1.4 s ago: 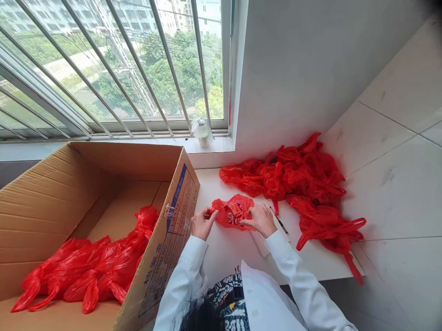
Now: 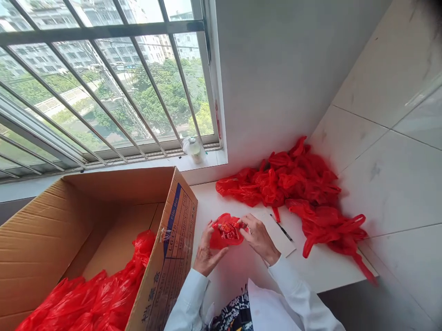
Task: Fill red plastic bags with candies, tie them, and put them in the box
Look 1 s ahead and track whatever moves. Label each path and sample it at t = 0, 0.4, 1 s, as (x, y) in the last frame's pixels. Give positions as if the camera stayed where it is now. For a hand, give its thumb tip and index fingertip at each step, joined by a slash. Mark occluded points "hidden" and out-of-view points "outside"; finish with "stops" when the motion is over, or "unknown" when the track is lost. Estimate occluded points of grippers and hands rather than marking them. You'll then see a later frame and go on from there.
left hand: (226, 246)/(218, 226) (229, 231)/(232, 227) (226, 232)/(221, 232)
right hand: (243, 228)/(238, 228) (225, 235)/(222, 236) (230, 239)/(229, 238)

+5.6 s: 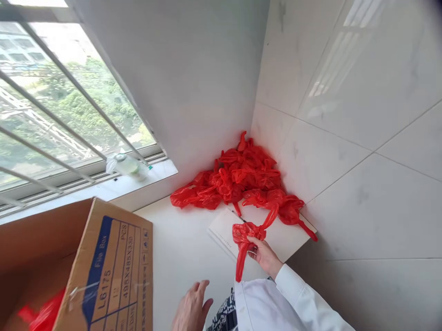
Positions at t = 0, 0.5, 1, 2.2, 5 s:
red plastic bag of candies: (247, 235) (181, 281) (196, 272) (185, 282) (176, 278)
left hand: (205, 299)/(210, 286) (177, 329)/(181, 316) (197, 262)/(202, 260) (183, 273)/(185, 271) (172, 286)/(176, 271)
right hand: (248, 237)/(249, 238) (211, 293)/(213, 287) (212, 262)/(211, 260) (219, 252)/(218, 252) unknown

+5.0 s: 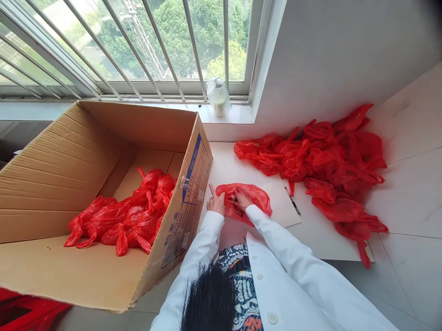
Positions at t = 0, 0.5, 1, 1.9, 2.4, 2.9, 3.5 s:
red and yellow candy packet: hidden (247, 202) (242, 208) (242, 201) (245, 207) (242, 218) (239, 200)
left hand: (224, 204)/(228, 196) (218, 207)/(223, 192) (237, 210)/(242, 197) (248, 206)/(243, 196) (243, 200)/(241, 198) (237, 207)/(238, 208) (229, 215)/(229, 215)

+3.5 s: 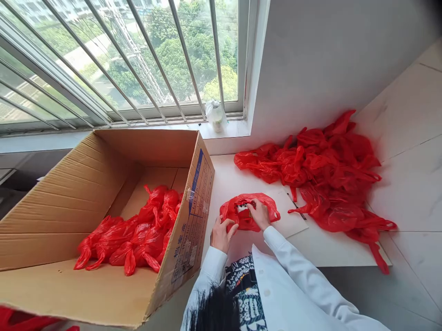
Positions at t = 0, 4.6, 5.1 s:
red plastic bag of candies: (247, 211) (256, 218) (256, 219)
small red candy packet: hidden (279, 198) (268, 190)
left hand: (234, 224)/(235, 225) (238, 227)/(239, 221) (232, 226)/(232, 214)
right hand: (249, 204)/(248, 205) (278, 206)/(276, 204) (271, 193)/(271, 184)

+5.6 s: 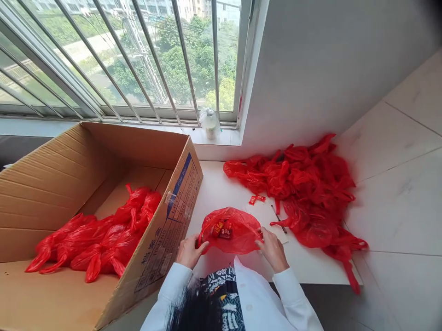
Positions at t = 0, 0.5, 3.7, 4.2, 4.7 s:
red plastic bag of candies: (231, 231) (224, 227) (221, 227) (227, 230) (223, 231)
left hand: (208, 242)/(204, 246) (204, 221)/(206, 214) unknown
right hand: (260, 241)/(257, 232) (247, 215)/(249, 200) (230, 233)/(223, 227) (228, 216)/(220, 213) (236, 222)/(225, 219)

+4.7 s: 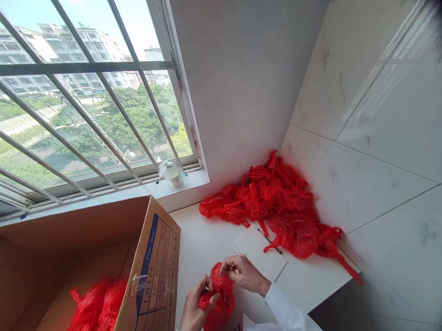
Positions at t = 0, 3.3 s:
red plastic bag of candies: (218, 297) (109, 309)
right hand: (229, 276)/(216, 280) (197, 230)/(189, 228)

